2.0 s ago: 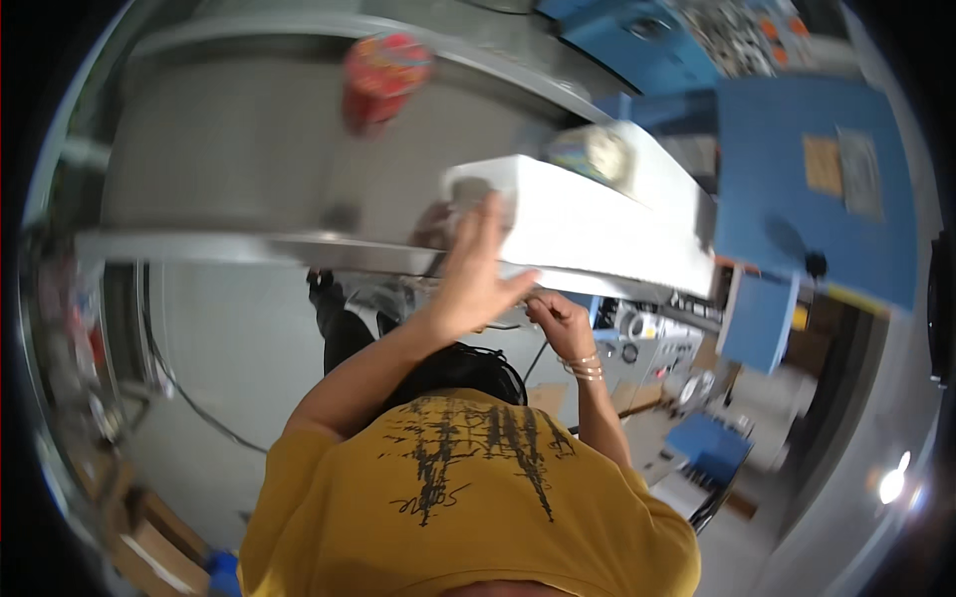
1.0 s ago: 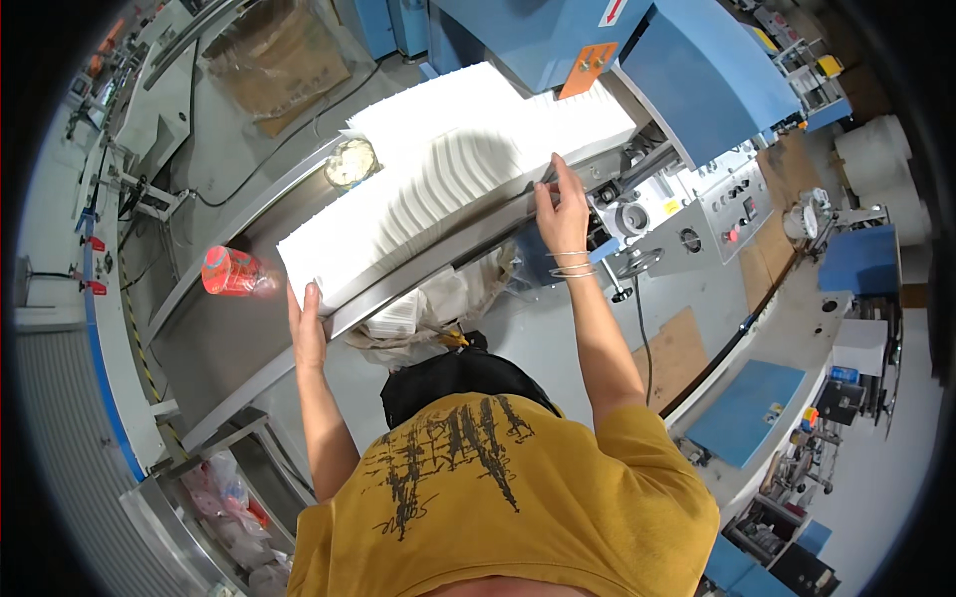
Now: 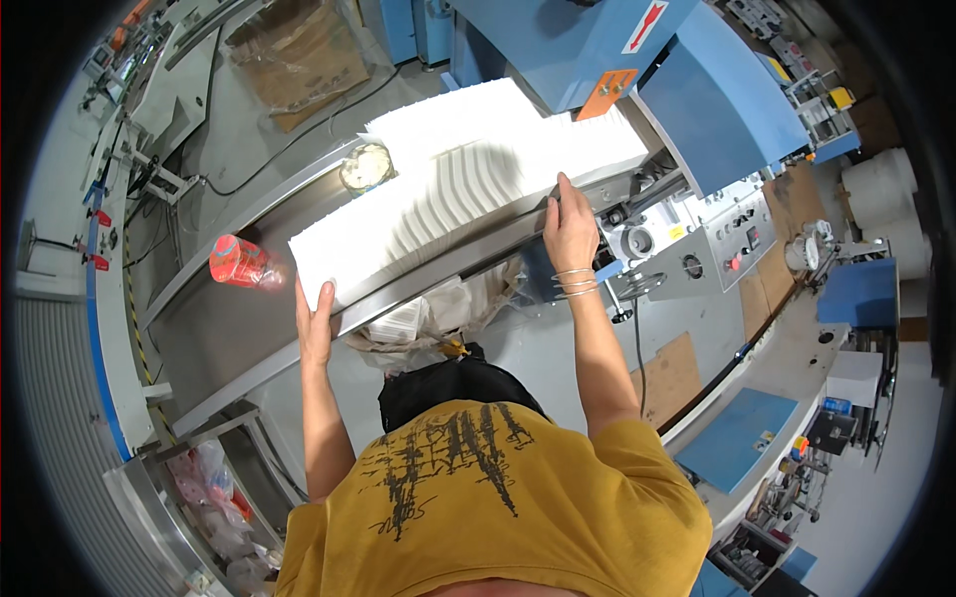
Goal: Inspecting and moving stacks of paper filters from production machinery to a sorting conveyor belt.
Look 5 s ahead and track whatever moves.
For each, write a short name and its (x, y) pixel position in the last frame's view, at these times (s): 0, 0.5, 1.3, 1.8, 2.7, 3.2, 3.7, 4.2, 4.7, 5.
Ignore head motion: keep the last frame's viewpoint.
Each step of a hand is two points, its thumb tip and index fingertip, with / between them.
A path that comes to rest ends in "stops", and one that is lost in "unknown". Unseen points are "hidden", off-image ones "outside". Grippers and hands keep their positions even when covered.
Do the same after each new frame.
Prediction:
long stack of white paper filters: (430, 207) (428, 207) (420, 209) (419, 211) (351, 243) (296, 286) (267, 289) (281, 286) (299, 268) (291, 276)
red canister: (242, 263) (242, 263) (242, 263) (242, 263) (242, 263) (242, 263) (242, 263) (202, 229) (493, 176) (521, 168)
left hand: (326, 283)/(307, 264) (328, 284)/(306, 265) (319, 286)/(305, 269) (323, 268)/(318, 263) (258, 304)/(260, 296) (230, 336)/(232, 321) (224, 337)/(228, 325) (226, 341)/(222, 329) (213, 343)/(218, 334) (214, 343)/(218, 337)
right hand: (553, 202)/(564, 176) (560, 198)/(572, 173) (543, 184)/(564, 173) (530, 183)/(558, 176) (458, 176)/(479, 183) (349, 247)/(364, 235) (285, 220)/(302, 178) (206, 252)/(204, 191) (473, 175)/(501, 146) (424, 158)/(442, 160)

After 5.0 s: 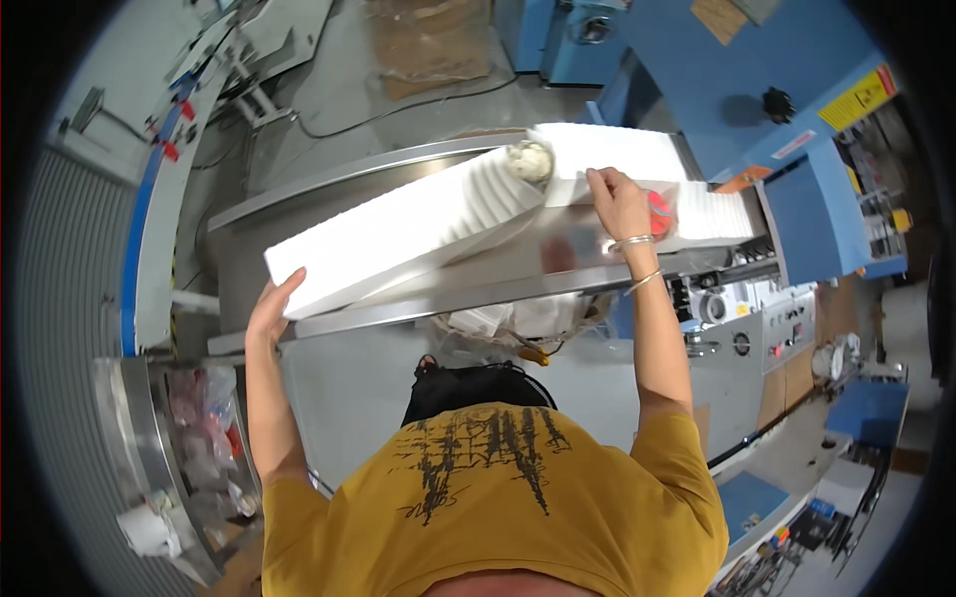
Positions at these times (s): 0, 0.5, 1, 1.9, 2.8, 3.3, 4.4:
long stack of white paper filters: (403, 234) (364, 239) (339, 245) (214, 250) (139, 442) (129, 433) (118, 417)
left hand: (300, 271)/(297, 267) (294, 266)/(295, 253) (264, 252)/(281, 250) (197, 301)/(186, 271) (148, 470)/(170, 471) (138, 399)/(141, 390) (122, 348)/(121, 355)
right hand: (586, 176)/(595, 183) (486, 215)/(497, 210) (448, 195)/(480, 209) (283, 203)/(298, 162) (127, 397)/(135, 390) (144, 476)/(142, 478) (143, 364)/(146, 363)

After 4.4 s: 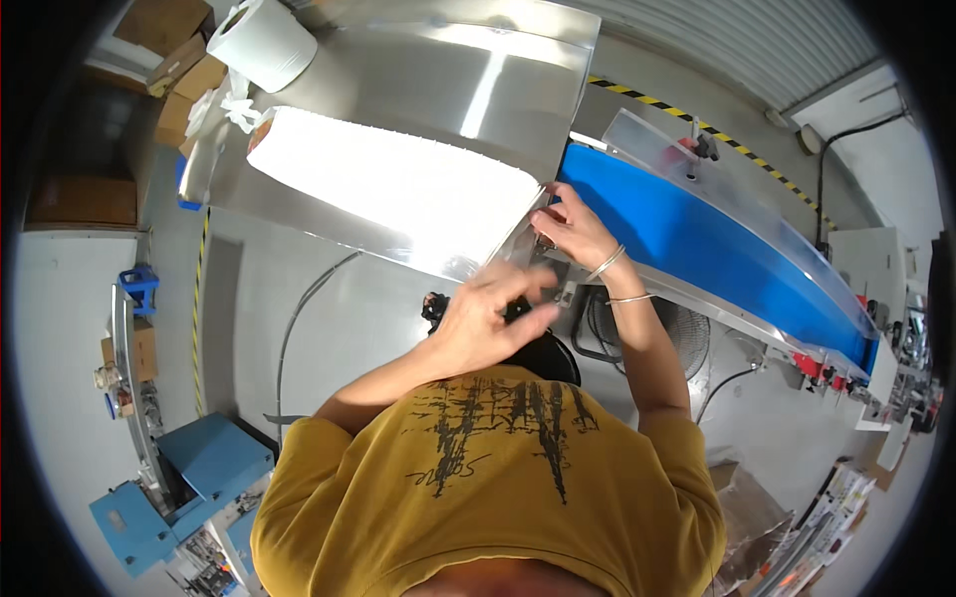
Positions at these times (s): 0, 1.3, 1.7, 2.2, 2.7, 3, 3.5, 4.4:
long stack of white paper filters: (400, 187) (391, 166) (386, 165) (379, 165) (370, 165) (369, 164) (363, 160) (351, 159)
small bundle of white filters: hidden (618, 201) (839, 316) (839, 316) (839, 316) (839, 316) (839, 316) hidden
small bundle of white filters: hidden hidden hidden (654, 209) (750, 258) stops
small bundle of white filters: hidden hidden hidden hidden (511, 207) (648, 210) (860, 347) (860, 347)
small bundle of white filters: hidden hidden hidden hidden hidden hidden (508, 207) (825, 320)
left hand: (548, 309)/(545, 264) (483, 217)/(483, 190) (480, 224)/(491, 202) (468, 215)/(473, 188) (466, 216)/(471, 193) (453, 206)/(456, 182) (450, 206)/(455, 182) (442, 203)/(438, 167)
right hand: (533, 215)/(541, 196) (642, 183)/(649, 197) (573, 209)/(585, 174) (672, 201)/(689, 215) (523, 213)/(522, 180) (666, 197)/(686, 207) (527, 201)/(530, 183) (546, 198)/(547, 191)

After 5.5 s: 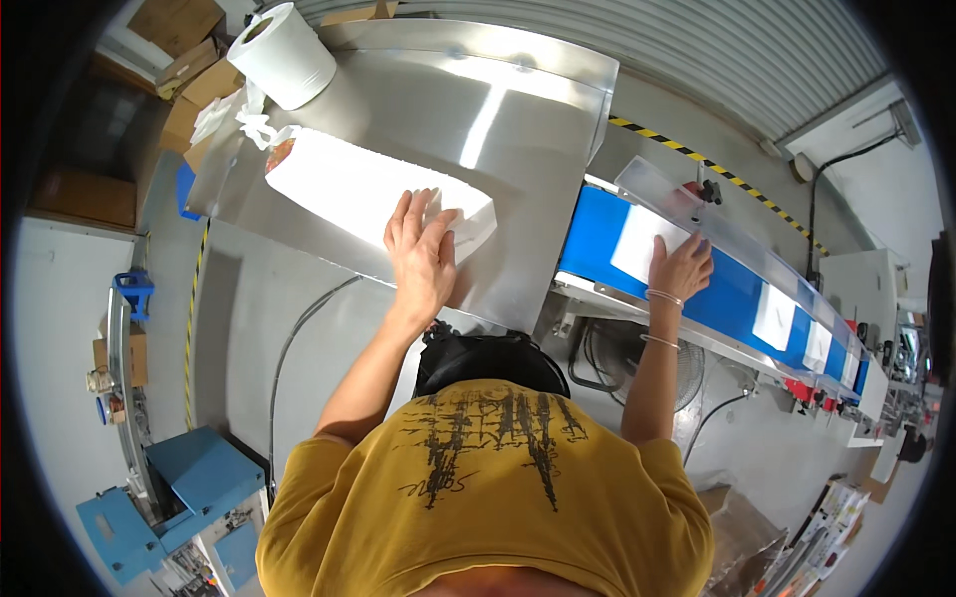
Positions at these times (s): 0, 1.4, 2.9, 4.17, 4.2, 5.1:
long stack of white paper filters: (379, 194) (364, 190) (351, 184) (340, 180) (341, 181) (334, 176)
small bundle of white filters: (647, 246) (811, 335) hidden hidden hidden hidden
small bundle of white filters: hidden (623, 238) (799, 330) hidden hidden hidden
small bundle of white filters: hidden hidden (607, 235) (812, 325) stops
small bundle of white filters: hidden hidden hidden (310, 166) (316, 170) (603, 212)
left hand: (444, 237)/(452, 217) (417, 223)/(420, 202) (397, 217)/(402, 195) (404, 225)/(405, 211) (404, 223)/(402, 210) (389, 213)/(393, 190)
right hand: (653, 230)/(675, 231) (641, 226)/(658, 234) (637, 228)/(647, 233) (454, 228)/(450, 199) (457, 230)/(454, 202) (439, 217)/(436, 187)

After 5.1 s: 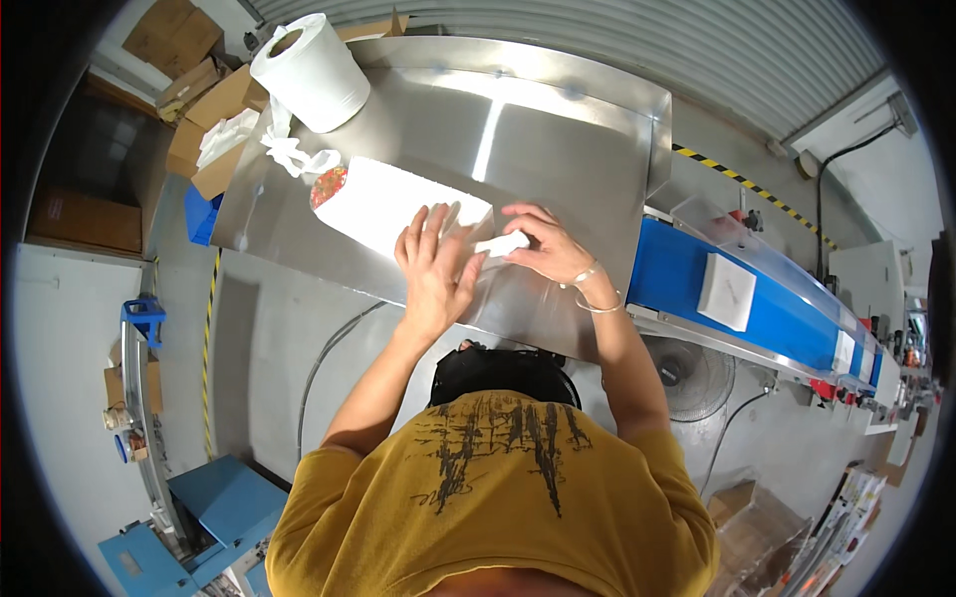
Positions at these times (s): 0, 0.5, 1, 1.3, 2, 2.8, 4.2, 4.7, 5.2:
long stack of white paper filters: (400, 212) (404, 213) (396, 211) (394, 213) (390, 210) (387, 206) (380, 194) stops
small bundle of white filters: (502, 245) (684, 274) (756, 312) (756, 312) (756, 312) (756, 312) hidden hidden hidden
small bundle of white filters: hidden hidden (553, 259) (670, 267) (773, 310) (773, 310) hidden hidden hidden
small bundle of white filters: hidden hidden hidden hidden (611, 250) (827, 343) (827, 343) (827, 343) hidden
small bundle of white filters: hidden hidden hidden hidden hidden (609, 245) (776, 314) stops
small bundle of white filters: hidden hidden hidden hidden hidden hidden (392, 204) (657, 256) (682, 272)
left hand: (463, 252)/(469, 229) (453, 250)/(461, 233) (443, 241)/(445, 217) (440, 244)/(445, 223) (418, 235)/(423, 215) (411, 234)/(414, 209) (410, 227)/(410, 202) (396, 223)/(399, 202) (395, 226)/(404, 207)
right hand: (509, 254)/(505, 222) (687, 256)/(717, 249) (575, 234)/(582, 229) (683, 252)/(702, 254) (634, 232)/(642, 243) (645, 240)/(655, 257) (461, 232)/(459, 194) (671, 245)/(692, 249) (444, 208)/(443, 177)

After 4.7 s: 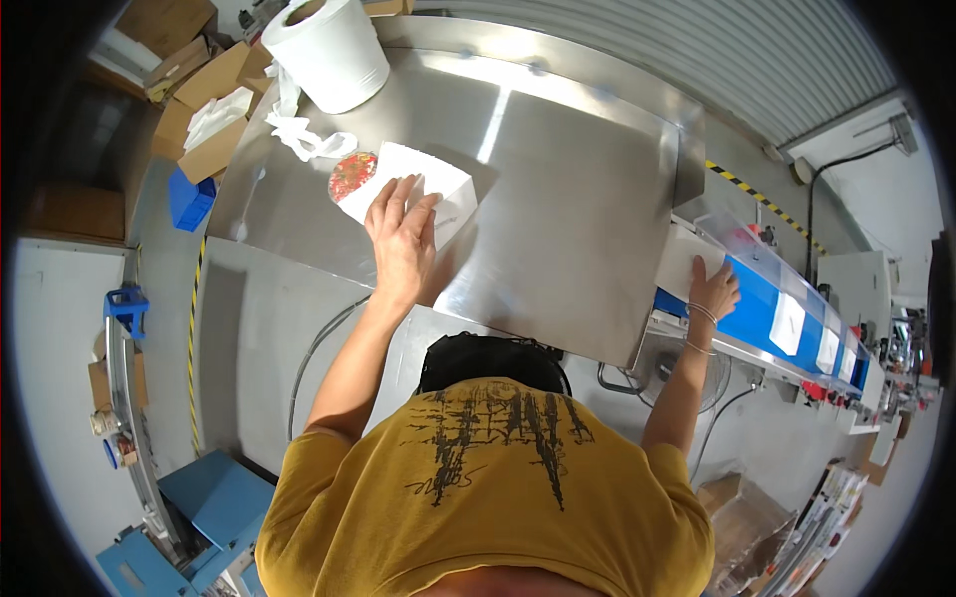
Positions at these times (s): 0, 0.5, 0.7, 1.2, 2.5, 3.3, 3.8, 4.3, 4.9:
long stack of white paper filters: (414, 194) (406, 191) (401, 185) (401, 181) (413, 188) (413, 191) (572, 273) (589, 272) (594, 267)
small bundle of white filters: (687, 266) (764, 309) (764, 309) (764, 309) (764, 309) hidden hidden hidden hidden
small bundle of white filters: hidden hidden (425, 193) (426, 186) (865, 374) (865, 374) (865, 374) (865, 374) hidden
small bundle of white filters: hidden hidden hidden hidden hidden (560, 228) (738, 292) (777, 316) (834, 357)
left hand: (427, 217)/(433, 195) (426, 221)/(439, 201) (428, 221)/(440, 203) (427, 226)/(439, 206) (429, 212)/(427, 187) (396, 206)/(371, 166) (553, 282)/(538, 245) (564, 287)/(579, 253) (570, 291)/(591, 262)
right hand: (691, 251)/(709, 256) (477, 203)/(478, 170) (468, 213)/(465, 177) (468, 208)/(469, 177) (467, 224)/(475, 174) (576, 210)/(579, 203) (741, 281)/(754, 285) (775, 308)/(795, 316) (720, 282)/(739, 260)

